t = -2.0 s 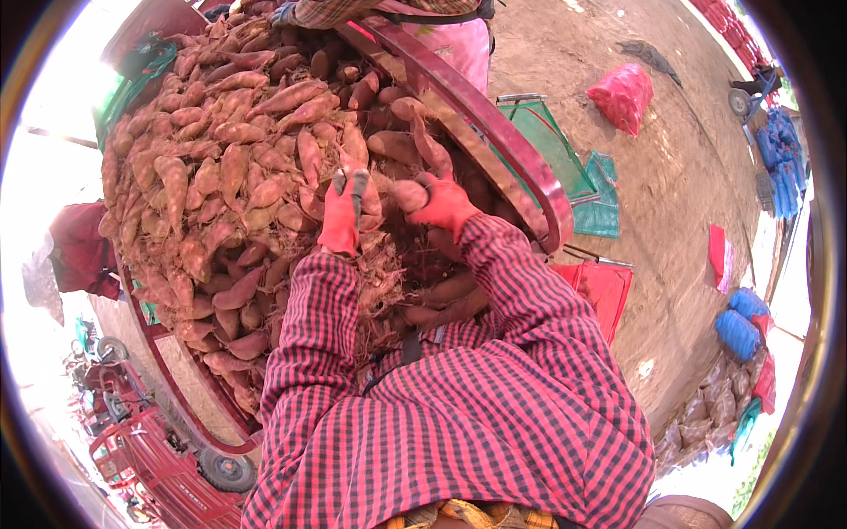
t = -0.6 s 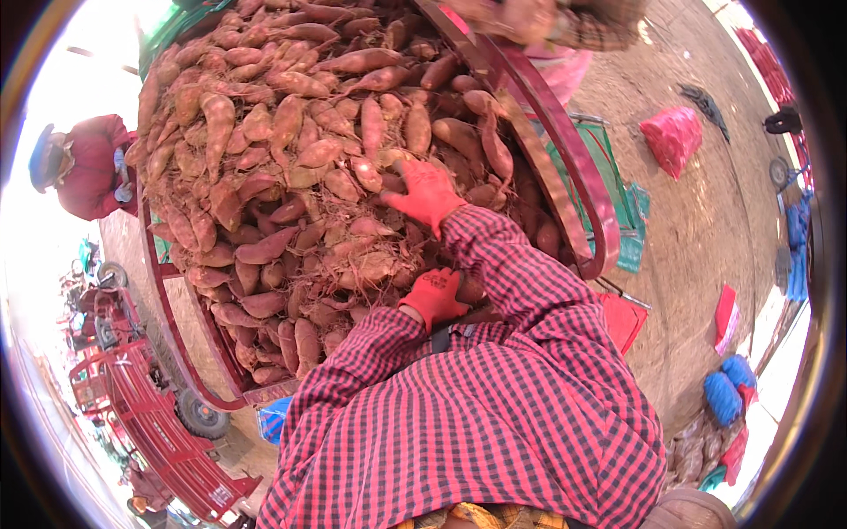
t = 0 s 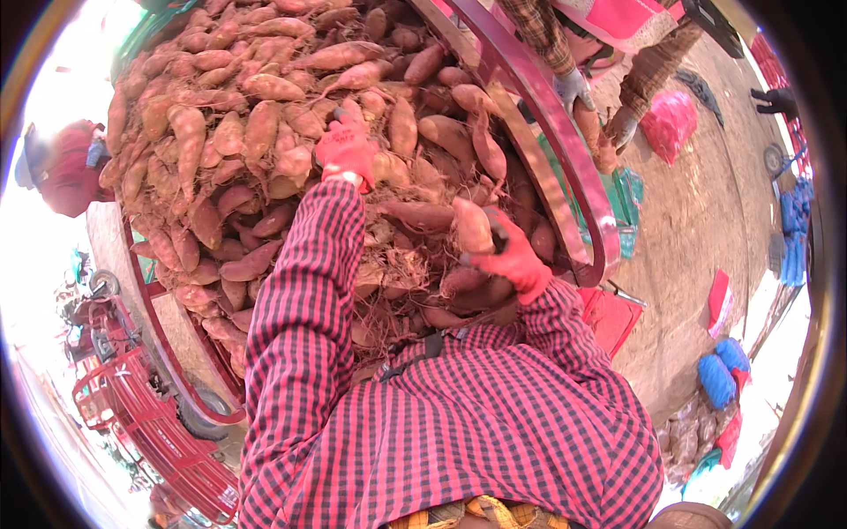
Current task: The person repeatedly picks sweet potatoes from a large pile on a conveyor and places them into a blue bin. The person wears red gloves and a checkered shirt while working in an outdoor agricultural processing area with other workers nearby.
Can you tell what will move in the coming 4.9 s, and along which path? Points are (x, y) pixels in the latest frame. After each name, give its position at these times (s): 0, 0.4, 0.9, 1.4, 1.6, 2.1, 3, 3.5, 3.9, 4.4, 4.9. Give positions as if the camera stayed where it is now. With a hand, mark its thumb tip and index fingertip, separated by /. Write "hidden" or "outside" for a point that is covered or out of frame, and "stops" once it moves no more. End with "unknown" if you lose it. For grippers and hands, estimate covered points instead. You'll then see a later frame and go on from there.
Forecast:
tapered orange sweet potato: (351, 112) (373, 172) (432, 267) (309, 265) (291, 328) (341, 380) (268, 414) (284, 429) (281, 449) hidden hidden
reddish sweet potato: (421, 214) (421, 214) (421, 214) (319, 220) (288, 296) (318, 361) (249, 400) (277, 409) hidden hidden hidden
long-necked pink sweet potato: (487, 149) (487, 149) (483, 137) (362, 221) (323, 312) (316, 332) (306, 409) (318, 430) (320, 434) (314, 415) (301, 444)
left hand: (370, 138)/(340, 125) (378, 191)/(366, 167) (433, 280)/(437, 242) (308, 298)/(320, 244) (285, 338)/(292, 297) (358, 398)/(337, 362) (270, 419)/(259, 394) (280, 432)/(267, 408) (280, 451)/(283, 436) (300, 405)/(301, 389) (272, 448)/(279, 445)
right hand: (472, 260)/(467, 220) (614, 343)/(593, 334) (476, 161)/(502, 138) (373, 244)/(375, 192) (346, 328)/(330, 281) (333, 325)/(338, 331) (319, 404)/(297, 382) (341, 432)/(319, 412) (353, 432)/(321, 420) (330, 420)/(308, 396) (342, 355)/(341, 349)

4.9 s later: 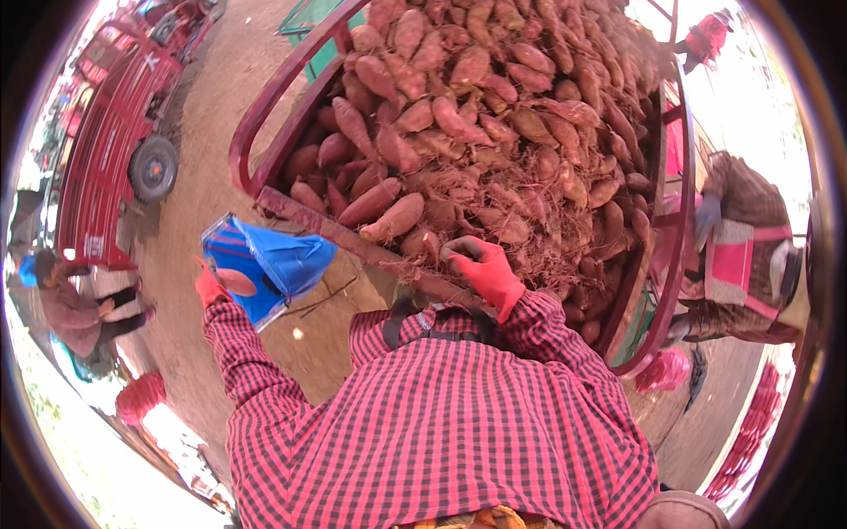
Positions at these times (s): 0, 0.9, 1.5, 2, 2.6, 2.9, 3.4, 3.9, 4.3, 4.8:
orange sweet potato with a curved tail: hidden hidden (569, 135) (553, 105) (521, 141) (505, 143) (494, 133) (404, 144) (220, 265) hidden
oblong pink sweet potato: hidden hidden hidden hidden (550, 168) (530, 174) (513, 160) (435, 167) hidden hidden
small tapered sweet potato: hidden hidden hidden hidden hidden hidden hidden (573, 160) (513, 203) (412, 217)
left hand: (207, 255)/(213, 260) (535, 168)/(538, 146) (566, 140)/(561, 120) (541, 92)/(558, 106) (494, 131)/(544, 161) (492, 146)/(519, 152) (474, 118)/(517, 127) (387, 138)/(426, 136) (205, 253)/(209, 249) (414, 185)/(430, 193)
right hand: (450, 258)/(447, 253) (553, 192)/(569, 176) (595, 185)/(608, 194) (600, 142)/(612, 135) (550, 202)/(560, 193) (531, 220)/(519, 226) (542, 208)/(549, 190) (577, 186)/(566, 189) (532, 231)/(523, 232) (412, 259)/(433, 257)

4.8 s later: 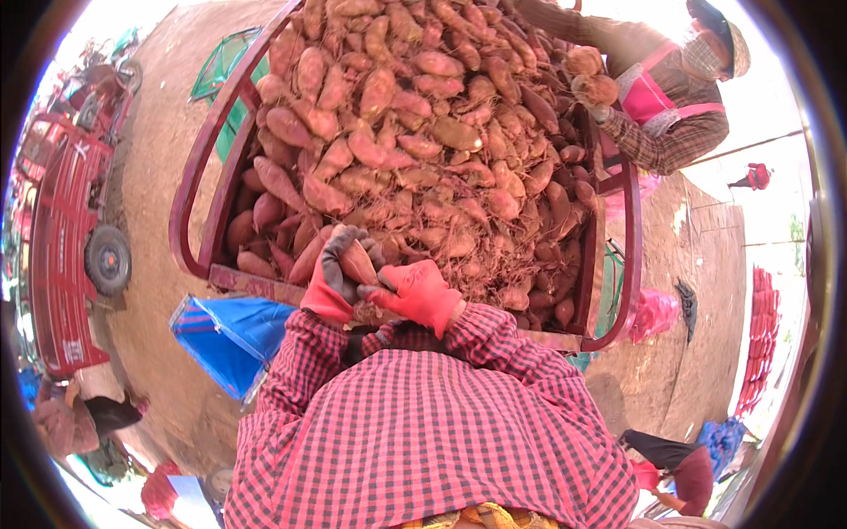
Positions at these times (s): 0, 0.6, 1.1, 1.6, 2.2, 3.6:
small tapered sweet potato: (355, 261) (360, 202) (394, 172) (400, 156) (303, 267) hidden
slender pink sweet potato: hidden hidden hidden (416, 118) (306, 224) hidden
left hand: (348, 228)/(366, 230) (348, 171)/(374, 174) (383, 145)/(397, 148) (391, 130)/(402, 133) (286, 276)/(309, 234) (416, 114)/(406, 95)
right hand: (365, 302)/(385, 293) (405, 120)/(420, 106) (432, 108)/(447, 99) (415, 133)/(430, 131) (338, 308)/(327, 264) (483, 131)/(496, 128)

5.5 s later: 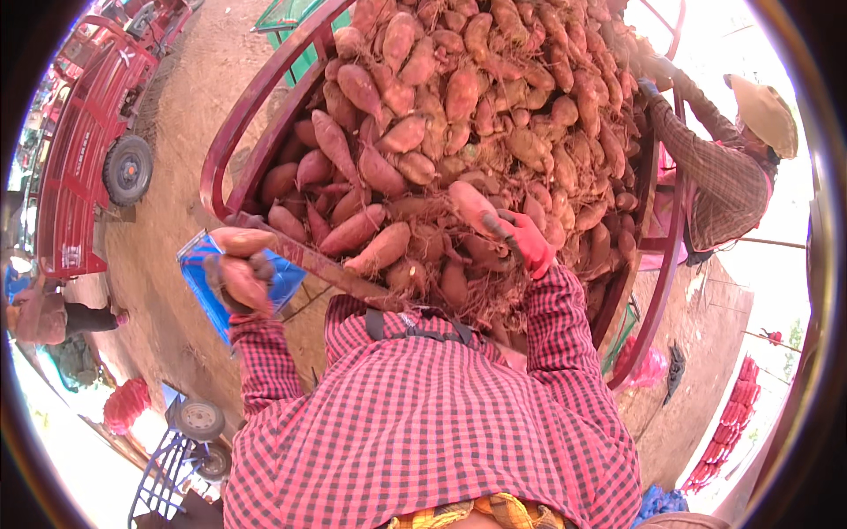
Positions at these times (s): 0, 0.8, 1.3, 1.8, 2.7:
smooth pink sweet potato: (474, 208) (427, 243) (435, 241) (417, 236) (395, 283)
left hand: (213, 252)/(244, 228) (397, 222)/(418, 224) (431, 222)/(433, 217) (429, 201)/(440, 211) (433, 265)/(443, 260)
right hand: (483, 218)/(481, 213) (450, 274)/(455, 241) (518, 214)/(538, 206) (529, 201)/(538, 189) (437, 249)/(445, 237)

